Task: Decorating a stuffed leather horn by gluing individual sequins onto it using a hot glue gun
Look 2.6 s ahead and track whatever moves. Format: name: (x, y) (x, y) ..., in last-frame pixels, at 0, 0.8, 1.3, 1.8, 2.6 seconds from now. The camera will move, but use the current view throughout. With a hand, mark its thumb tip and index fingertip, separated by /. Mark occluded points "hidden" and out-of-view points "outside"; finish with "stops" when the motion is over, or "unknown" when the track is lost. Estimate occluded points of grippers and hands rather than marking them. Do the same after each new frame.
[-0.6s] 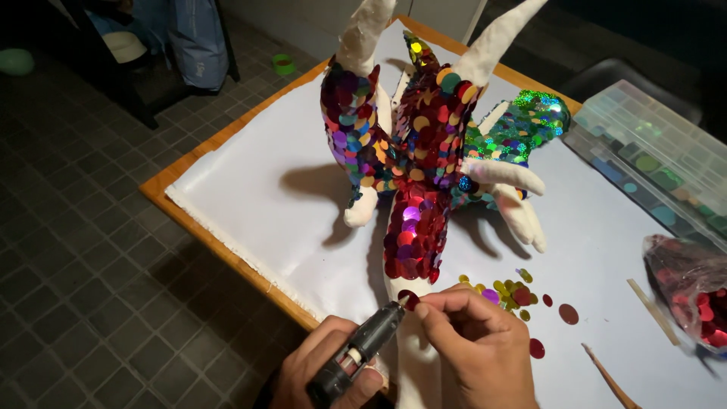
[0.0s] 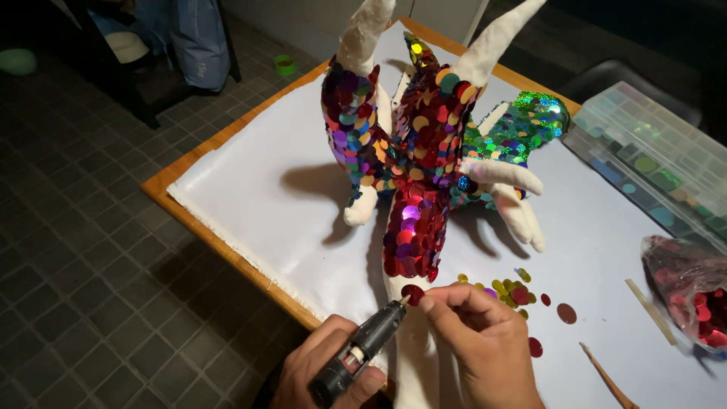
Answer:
black hot glue gun: (359, 352) (327, 320) (319, 319) (322, 321) (331, 327)
round dark red sequin: (412, 294) (389, 281) (386, 280) (389, 280) (395, 277)
left hand: (379, 371)/(365, 358) (341, 333)/(348, 323) (328, 334)/(340, 332) (334, 337)/(341, 332) (355, 343)/(353, 337)
right hand: (424, 299)/(421, 298) (394, 299)/(403, 305) (406, 309)/(390, 285) (380, 327)/(395, 279) (469, 320)/(468, 318)

